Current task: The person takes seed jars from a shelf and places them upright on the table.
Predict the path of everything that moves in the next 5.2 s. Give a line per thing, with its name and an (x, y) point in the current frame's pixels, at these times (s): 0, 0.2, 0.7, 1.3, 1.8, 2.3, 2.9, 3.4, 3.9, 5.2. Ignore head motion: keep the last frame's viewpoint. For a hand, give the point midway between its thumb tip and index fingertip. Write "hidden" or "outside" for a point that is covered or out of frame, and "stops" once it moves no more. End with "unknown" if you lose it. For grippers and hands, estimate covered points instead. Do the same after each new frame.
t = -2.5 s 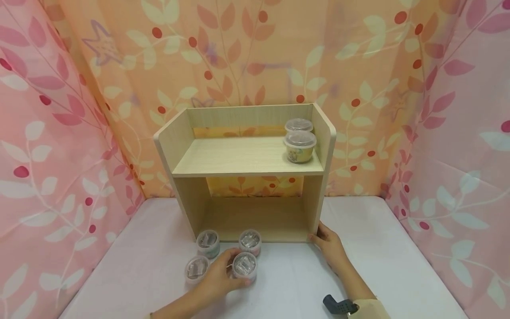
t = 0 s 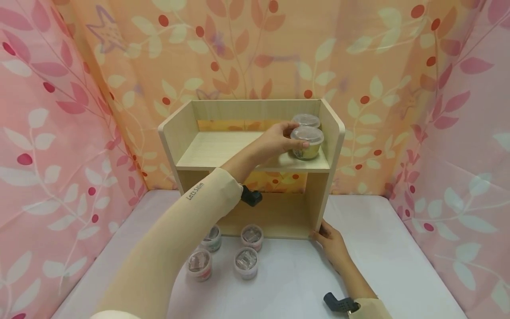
clear seed jar with yellow label: (307, 143) (307, 143) (304, 139) (300, 141) (284, 156) (289, 184) (295, 206) (296, 213) (294, 224) (296, 241)
left hand: (304, 134) (304, 134) (302, 130) (298, 134) (282, 149) (285, 177) (293, 203) (294, 210) (293, 221) (296, 240)

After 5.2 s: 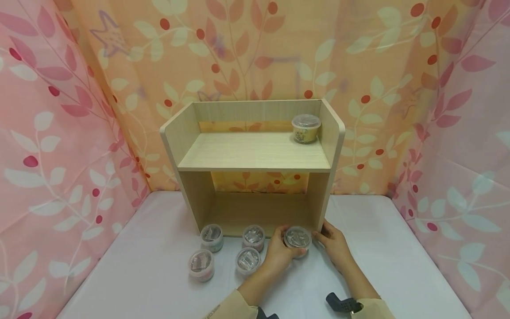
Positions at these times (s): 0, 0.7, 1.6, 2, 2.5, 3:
left hand: (297, 240) (297, 242) (294, 216) (295, 194) (292, 135) (294, 110)

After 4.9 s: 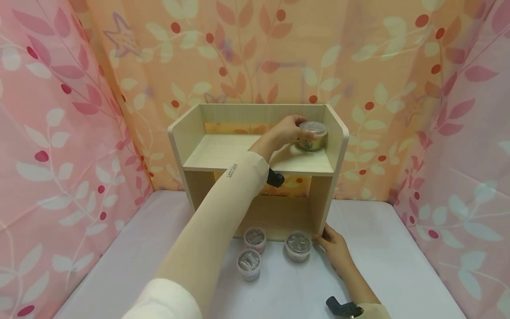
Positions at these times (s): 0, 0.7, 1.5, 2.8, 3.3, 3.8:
clear seed jar with yellow label: (312, 136) (310, 132) (301, 140) (295, 193) (290, 211) (288, 230)
left hand: (312, 128) (310, 122) (300, 128) (293, 187) (289, 208) (287, 228)

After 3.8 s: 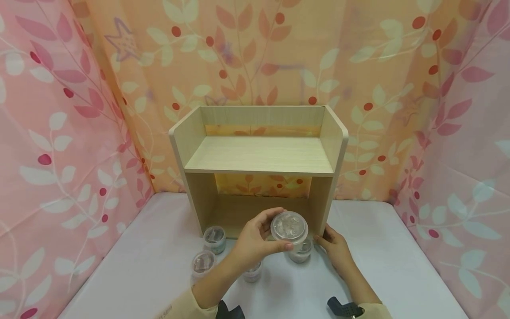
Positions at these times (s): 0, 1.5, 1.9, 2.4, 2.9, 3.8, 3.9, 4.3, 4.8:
clear seed jar with yellow label: (289, 230) (299, 274) stops
left hand: (288, 228) (299, 273) (299, 274) (299, 274) (300, 276) (301, 277) (300, 276) (300, 276) (300, 270)

